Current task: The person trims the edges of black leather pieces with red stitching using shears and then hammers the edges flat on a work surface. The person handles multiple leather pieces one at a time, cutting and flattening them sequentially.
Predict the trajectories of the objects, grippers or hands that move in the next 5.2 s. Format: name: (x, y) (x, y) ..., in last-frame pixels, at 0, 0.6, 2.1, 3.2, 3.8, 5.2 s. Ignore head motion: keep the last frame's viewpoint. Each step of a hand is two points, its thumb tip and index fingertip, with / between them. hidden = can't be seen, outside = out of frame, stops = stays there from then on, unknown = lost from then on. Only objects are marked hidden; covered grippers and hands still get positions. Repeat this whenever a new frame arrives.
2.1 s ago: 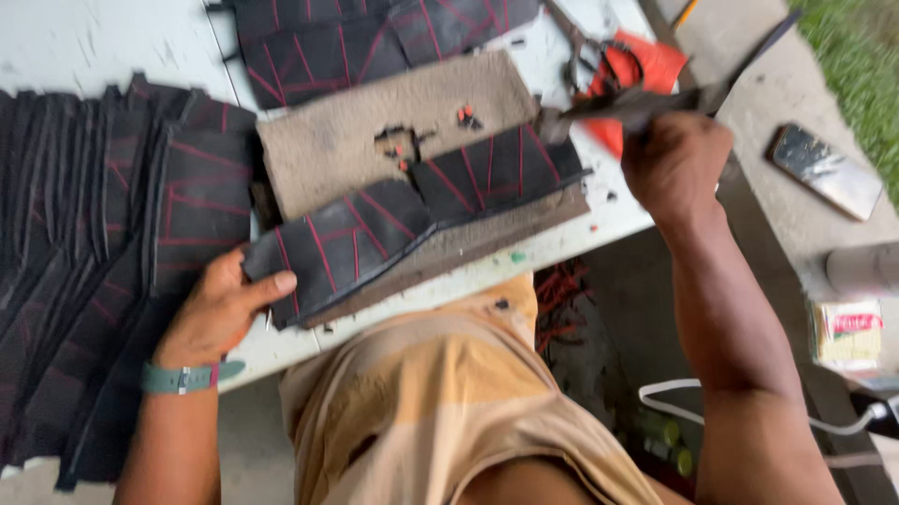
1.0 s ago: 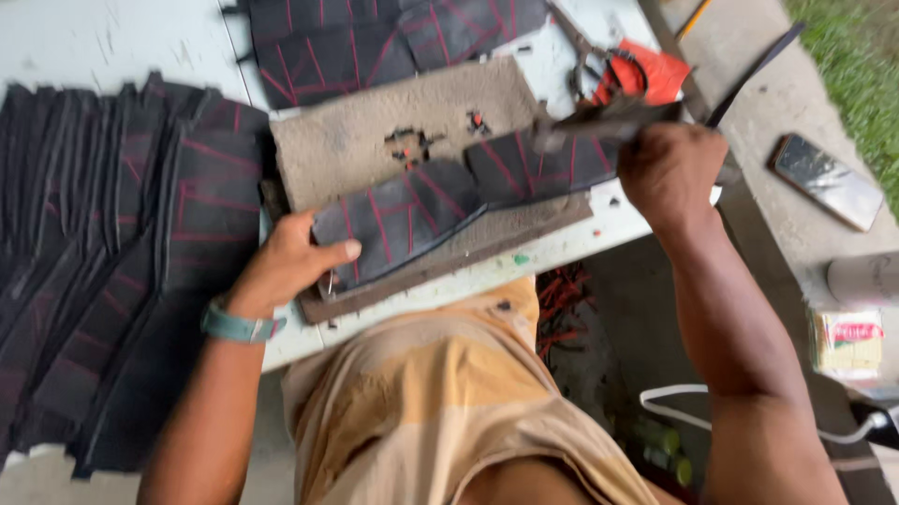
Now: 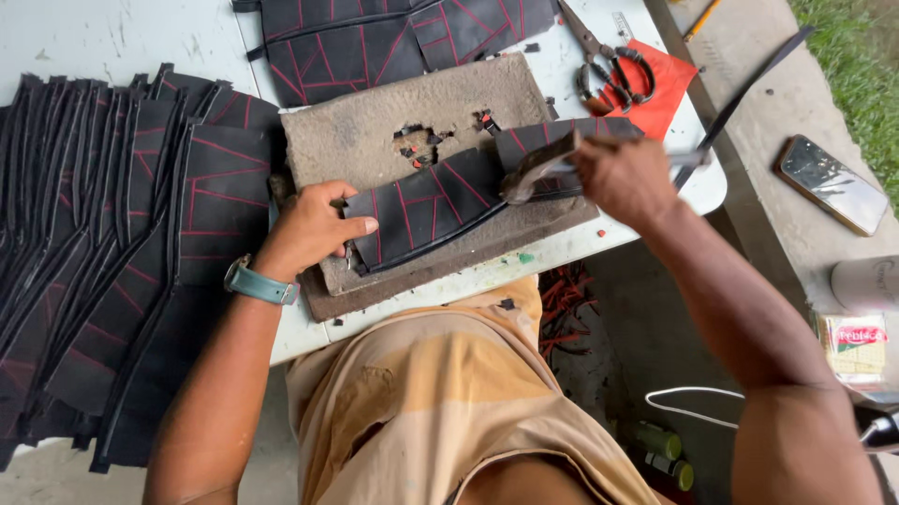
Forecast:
metal hammer: (579, 161) (571, 179) (567, 123) (517, 148) (481, 201) (429, 212)
black leather piece with red stitching: (499, 175) (497, 182) (511, 182) (506, 196) (509, 179) (499, 184)
left hand: (373, 222)/(360, 206) (373, 219)/(365, 204) (384, 227)/(368, 199) (388, 224)/(369, 195) (390, 213)/(374, 192) (393, 204)/(369, 191)
right hand: (590, 147)/(591, 148) (583, 173)/(583, 169) (557, 147)/(581, 163) (508, 169)/(511, 170) (501, 200)/(501, 199) (442, 196)/(441, 189)

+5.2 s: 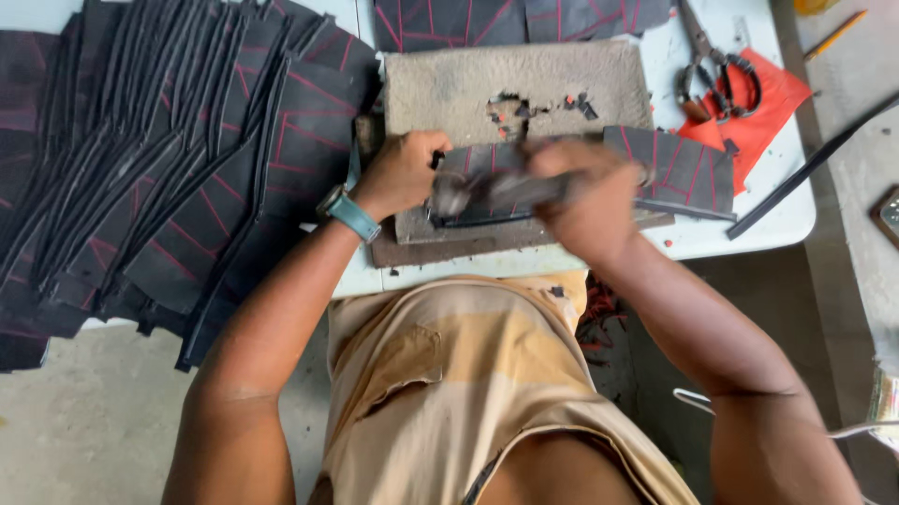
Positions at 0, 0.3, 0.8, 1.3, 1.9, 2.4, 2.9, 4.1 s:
metal hammer: (513, 189) (545, 152) (504, 195) (779, 188) (751, 202) (826, 193) outside outside
black leather piece with red stitching: (590, 175) (580, 179) (602, 165) (481, 156) (481, 156) (481, 156) (481, 156) (529, 164)
thin metal punch: hidden hidden hidden hidden (625, 149) (608, 157) (640, 166) (677, 144)
left hand: (465, 176)/(443, 158) (462, 178)/(446, 159) (464, 177)/(448, 151) (306, 142)/(283, 73) (629, 170)/(623, 165) (622, 173)/(611, 170) (638, 186)/(631, 174) (714, 142)/(688, 151)
right hand: (528, 177)/(532, 168) (550, 144)/(550, 138) (512, 197)/(503, 179) (728, 183)/(741, 177) (716, 194)/(718, 190) (784, 189)/(800, 188) (872, 156)/outside outside

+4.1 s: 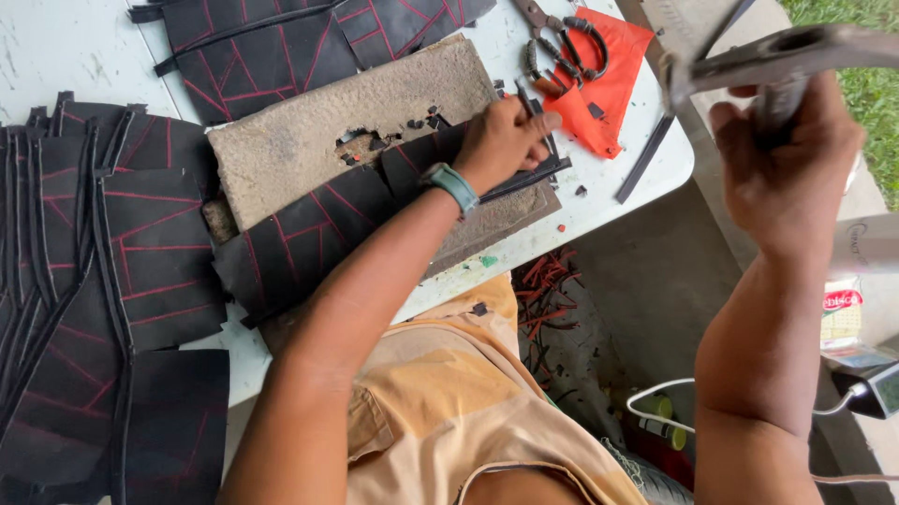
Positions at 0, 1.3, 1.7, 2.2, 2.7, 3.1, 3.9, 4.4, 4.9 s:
metal hammer: (780, 87) (679, 113) (691, 119) (599, 160) (680, 111) (729, 71) (770, 139) (778, 124) (523, 129)
black leather piece with red stitching: (386, 194) (391, 194) (444, 197) (408, 191) stops
thin metal punch: (537, 123) (384, 170) (441, 142) (408, 153) (429, 168) (433, 171) (442, 172) (447, 172) (451, 190)
left hand: (568, 114)/(551, 127) (405, 172)/(402, 176) (460, 160)/(456, 164) (427, 162)/(426, 164) (445, 181)/(441, 184) (447, 186)/(439, 187) (453, 191)/(441, 188) (458, 193)/(441, 176) (460, 205)/(446, 198)
right hand: (735, 113)/(754, 95) (637, 138)/(664, 117) (649, 144)/(666, 130) (568, 182)/(586, 175) (634, 143)/(661, 126) (688, 117)/(702, 102) (688, 103)/(708, 88) (636, 103)/(651, 86) (583, 106)/(586, 91)

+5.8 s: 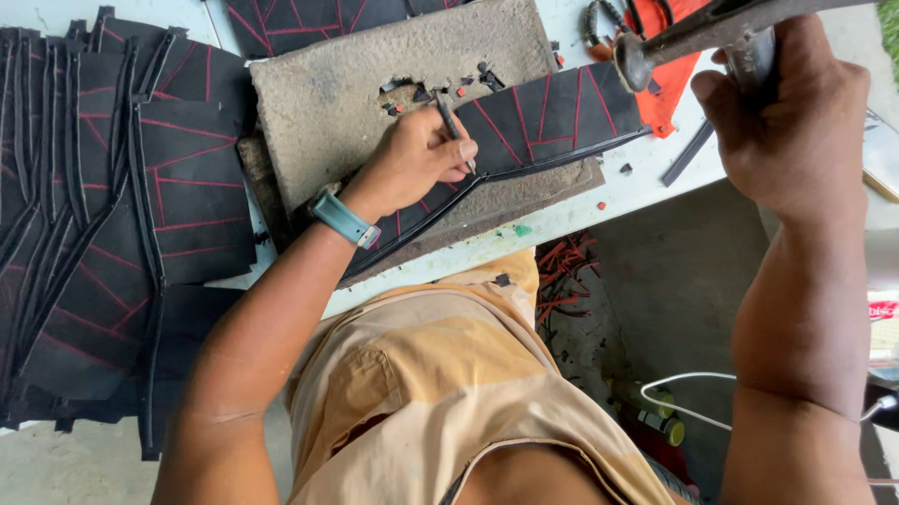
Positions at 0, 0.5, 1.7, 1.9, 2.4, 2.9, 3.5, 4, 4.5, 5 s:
metal hammer: (744, 42) (727, 53) (856, 9) (792, 52) (650, 96) (626, 99) (432, 114) outside outside outside
black leather piece with red stitching: (464, 146) (464, 146) (533, 106) (543, 110) stops
thin metal punch: (452, 129) (455, 143) (523, 110) (543, 97) (393, 181) (385, 186) (393, 195) (395, 204) (391, 157) (491, 17)
left hand: (469, 147)/(461, 147) (475, 155)/(469, 154) (535, 131)/(533, 122) (564, 107)/(539, 112) (416, 201)/(413, 194) (410, 205)/(403, 198) (415, 210)/(409, 201) (411, 213)/(404, 207) (412, 152)/(398, 166) (509, 39)/(470, 45)
right hand: (724, 83)/(743, 48) (700, 90)/(729, 38) (759, 69)/(795, 45) (718, 105)/(760, 93) (639, 131)/(667, 100) (623, 135)/(656, 92) (511, 104)/(500, 70) (486, 60)/(501, 18) (671, 14)/outside (639, 10)/outside

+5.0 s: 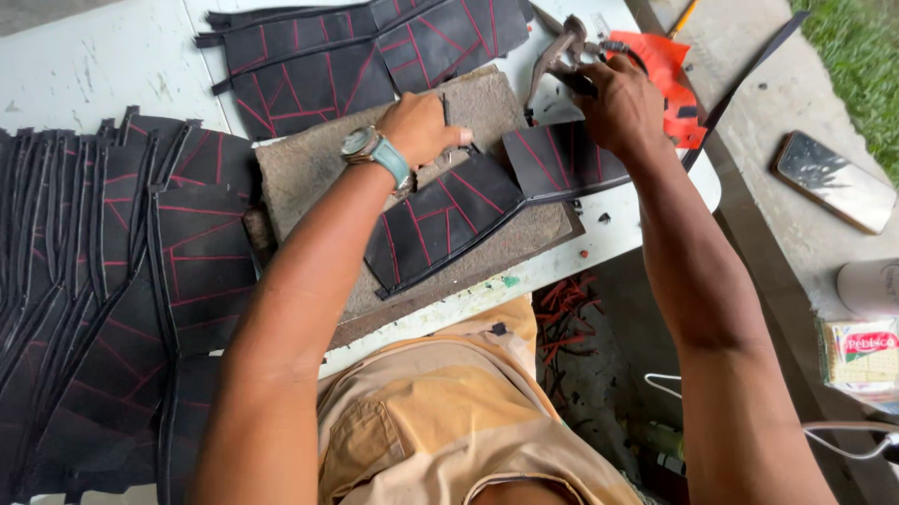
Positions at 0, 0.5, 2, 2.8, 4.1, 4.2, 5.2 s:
metal hammer: (583, 63) (585, 140) stops
black leather piece with red stitching: (513, 175) (504, 192) (48, 321) (179, 329) (27, 317) stops
black leather piece with red stitching: (357, 76) (357, 76) (357, 76) (357, 76) (357, 76) (359, 55) outside
large shears: (597, 53) (597, 53) (597, 53) (597, 53) (597, 53) (597, 53) (710, 36)
thin metal punch: (447, 119) (438, 149) stops
left hand: (468, 131)/(436, 138) (395, 262)/(380, 254) (10, 320)/(22, 270) (191, 347)/(133, 337) (320, 129)/(278, 67) (376, 80)/(338, 1) outside
right hand: (580, 96)/(583, 66) (560, 203)/(549, 176) (476, 275)/(474, 261) (463, 263)/(453, 251) (453, 284)/(455, 278) (462, 278)/(463, 271) (690, 93)/(722, 94)

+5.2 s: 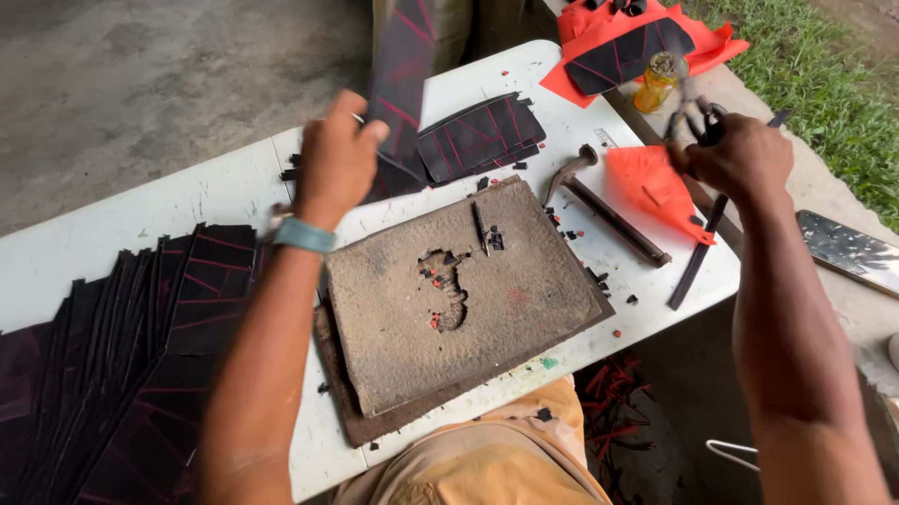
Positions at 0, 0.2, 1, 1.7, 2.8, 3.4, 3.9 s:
black leather piece with red stitching: (400, 98) (314, 75) (404, 189) (422, 210) (420, 223) (424, 209) (435, 243)
large shears: (691, 112) (688, 136) (507, 169) (506, 201) (486, 222) (511, 220) (511, 245)
left hand: (379, 129)/(363, 113) (359, 141)/(345, 103) (400, 256)/(400, 221) (413, 257)/(408, 225) (408, 262)/(402, 234) (391, 239)/(394, 230) (379, 234)/(387, 220)
right hand: (687, 157)/(718, 154) (625, 200)/(625, 178) (492, 224)/(474, 207) (474, 261)/(475, 235) (444, 279)/(445, 239) (460, 287)/(465, 260) (459, 300)/(465, 280)

